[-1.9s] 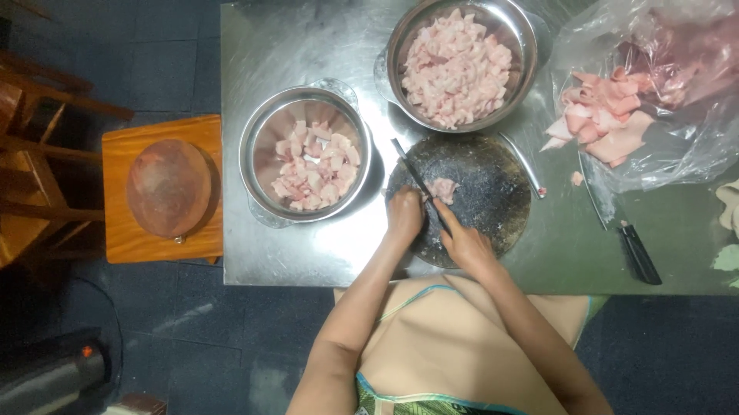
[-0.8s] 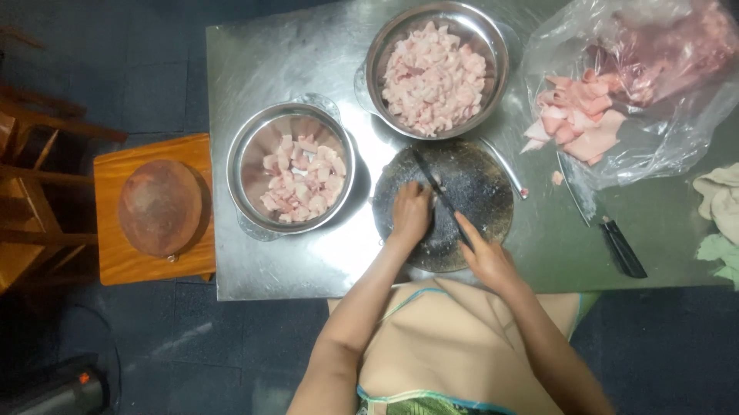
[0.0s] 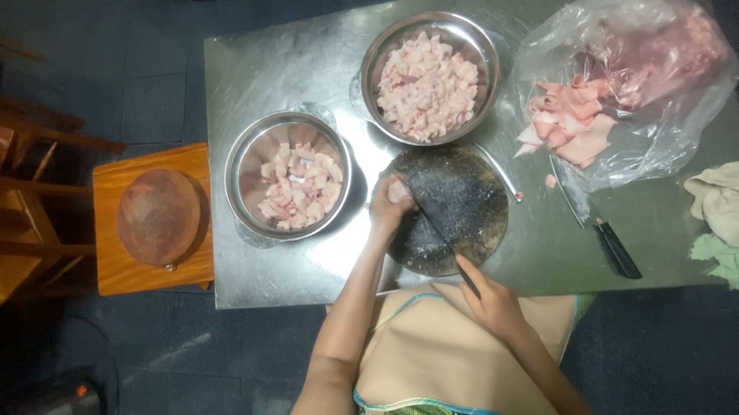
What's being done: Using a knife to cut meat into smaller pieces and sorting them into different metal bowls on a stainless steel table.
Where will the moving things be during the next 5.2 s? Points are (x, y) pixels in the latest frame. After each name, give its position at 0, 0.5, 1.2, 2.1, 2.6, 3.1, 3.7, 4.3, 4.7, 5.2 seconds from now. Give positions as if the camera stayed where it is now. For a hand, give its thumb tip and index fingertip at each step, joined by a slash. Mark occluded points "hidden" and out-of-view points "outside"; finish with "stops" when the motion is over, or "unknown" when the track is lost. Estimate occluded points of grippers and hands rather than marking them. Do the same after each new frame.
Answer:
black-handled cleaver: (440, 234) (492, 221) (454, 219) (451, 217) (470, 224) (470, 228) (461, 244) (454, 222) (430, 205) (436, 219)
handful of pale pork fat pieces: hidden hidden hidden (295, 152) (423, 182) (434, 196) (444, 188) (445, 187) (430, 192) (437, 192)
left hand: (412, 201)/(398, 176) (415, 124)/(417, 99) (312, 184)/(316, 142) (307, 162)/(300, 151) (426, 202)/(429, 170) (412, 187)/(411, 175) (434, 201)/(433, 185) (435, 200)/(433, 198) (417, 205)/(413, 199) (421, 206)/(418, 191)
right hand: (468, 287)/(459, 260) (492, 284)/(508, 255) (464, 268)/(469, 235) (465, 264)/(465, 235) (472, 272)/(483, 241) (469, 285)/(483, 253) (472, 301)/(475, 266) (469, 277)/(469, 238) (445, 249)/(438, 213) (453, 270)/(448, 234)

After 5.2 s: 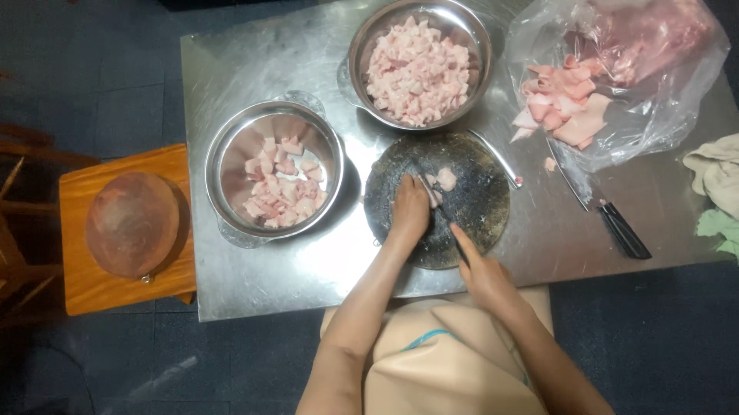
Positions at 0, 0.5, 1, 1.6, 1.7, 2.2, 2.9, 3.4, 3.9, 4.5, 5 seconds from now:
black-handled cleaver: (440, 211) (435, 196) (436, 205) (428, 192) (439, 195) (452, 239) (421, 199) (425, 200) (444, 215) (422, 235) (450, 232)
handful of pale pork fat pieces: (438, 186) (441, 183) (440, 184) (431, 190) (419, 202) (439, 186) (437, 188) (439, 188) (417, 203) (428, 193) (441, 185)
left hand: (421, 201)/(417, 186) (428, 208)/(423, 195) (422, 195)/(421, 191) (418, 203)/(417, 193) (415, 190)/(413, 186) (415, 198)/(415, 201) (408, 195)/(407, 194) (421, 203)/(421, 202) (408, 229)/(388, 208) (387, 226)/(383, 220) (404, 201)/(409, 214)
right hand: (462, 264)/(454, 227) (454, 252)/(447, 213) (457, 259)/(449, 224) (447, 245)/(442, 207) (452, 248)/(450, 203) (477, 301)/(471, 262) (437, 242)/(431, 204) (443, 247)/(438, 210) (466, 271)/(461, 231) (454, 280)/(441, 244) (470, 285)/(465, 247)

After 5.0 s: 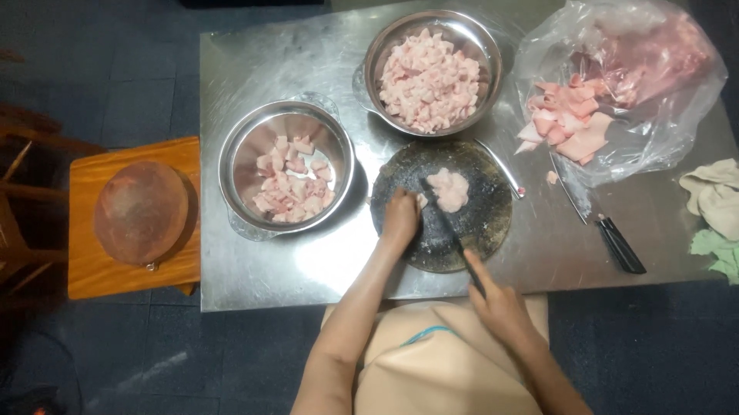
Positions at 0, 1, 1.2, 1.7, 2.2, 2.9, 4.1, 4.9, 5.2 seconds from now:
black-handled cleaver: (454, 235) (426, 204) (427, 209) (484, 223) (509, 235) (442, 239) (460, 224) (507, 223) (484, 219)
left hand: (410, 204)/(414, 217) (409, 202)/(411, 195) (408, 199)/(411, 194) (434, 201)/(434, 175) (465, 178)/(454, 183) (410, 207)/(414, 213) (450, 209)/(435, 172) (420, 121)/(413, 90) (425, 220)/(427, 217)
right hand: (471, 287)/(467, 250) (444, 251)/(439, 216) (447, 256)/(440, 223) (496, 283)/(501, 246) (509, 294)/(524, 253) (460, 289)/(458, 251) (470, 274)/(469, 237) (502, 289)/(520, 252) (487, 280)/(499, 243)

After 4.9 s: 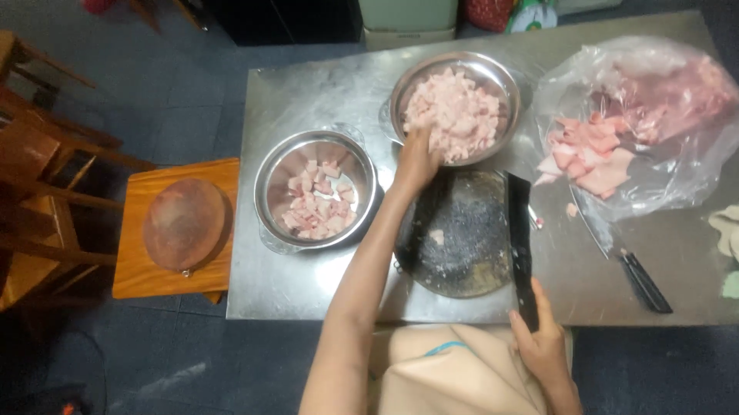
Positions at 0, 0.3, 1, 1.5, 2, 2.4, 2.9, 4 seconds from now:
black-handled cleaver: (522, 251) (499, 246) (505, 251) (481, 249) (499, 255) (493, 260) (462, 258) (452, 253)
handful of pink pork chunks: hidden hidden hidden (313, 183) (461, 231) (450, 228) stops
left hand: (440, 151)/(434, 122) (442, 245)/(444, 242) (325, 188)/(310, 160) (316, 185)/(311, 168) (463, 235)/(467, 219) (439, 224)/(444, 193) (434, 213)/(436, 198) (430, 222)/(429, 226)
right hand: (515, 317)/(534, 281) (500, 308)/(514, 271) (499, 311)/(518, 272) (482, 309)/(494, 270) (496, 316)/(512, 281) (492, 320)/(505, 284) (474, 317)/(474, 281) (469, 312)/(466, 275)

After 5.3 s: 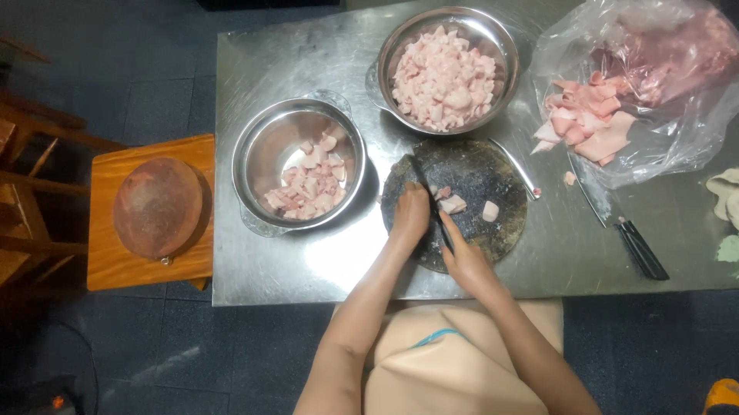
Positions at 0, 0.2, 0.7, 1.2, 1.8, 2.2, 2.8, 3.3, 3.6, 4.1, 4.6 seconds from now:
black-handled cleaver: (432, 202) (432, 206) (449, 237) (428, 202) (502, 203) (467, 225) (432, 197) (448, 228) (428, 196) (467, 223) (451, 224)
handful of pink pork chunks: (447, 201) (446, 200) (444, 200) (445, 199) (449, 176) (446, 180) (445, 178) (449, 181) (448, 182) (442, 186) (450, 187)
left hand: (418, 199)/(420, 198) (414, 198)/(416, 192) (421, 199)/(420, 199) (417, 198)/(419, 195) (459, 201)/(461, 188) (422, 197)/(423, 195) (418, 194)/(421, 193) (421, 198)/(418, 195) (418, 200)/(419, 196) (421, 194)/(426, 188) (426, 199)/(427, 196)
right hand: (447, 247)/(443, 213) (448, 253)/(442, 216) (467, 287)/(459, 251) (444, 248)/(439, 212) (505, 266)/(515, 223) (483, 285)/(484, 246) (454, 243)/(442, 209) (472, 281)/(462, 246) (447, 242)/(438, 207) (480, 275)/(479, 235) (468, 275)/(460, 237)

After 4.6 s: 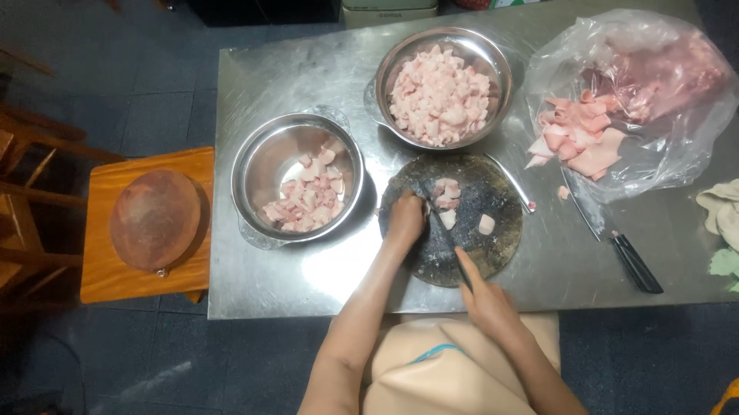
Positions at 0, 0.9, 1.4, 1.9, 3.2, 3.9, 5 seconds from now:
black-handled cleaver: (447, 236) (437, 227) (437, 226) (448, 246) (493, 228) (464, 230) (461, 233)
left hand: (423, 212)/(424, 209) (419, 215)/(421, 217) (414, 208)/(413, 206) (411, 209)/(412, 216) (418, 181)/(428, 177) (426, 216)/(418, 197) (430, 221)/(424, 202)
right hand: (465, 287)/(456, 249) (456, 278)/(449, 241) (457, 275)/(450, 238) (470, 300)/(465, 261) (500, 269)/(510, 232) (471, 283)/(482, 250) (467, 284)/(482, 255)

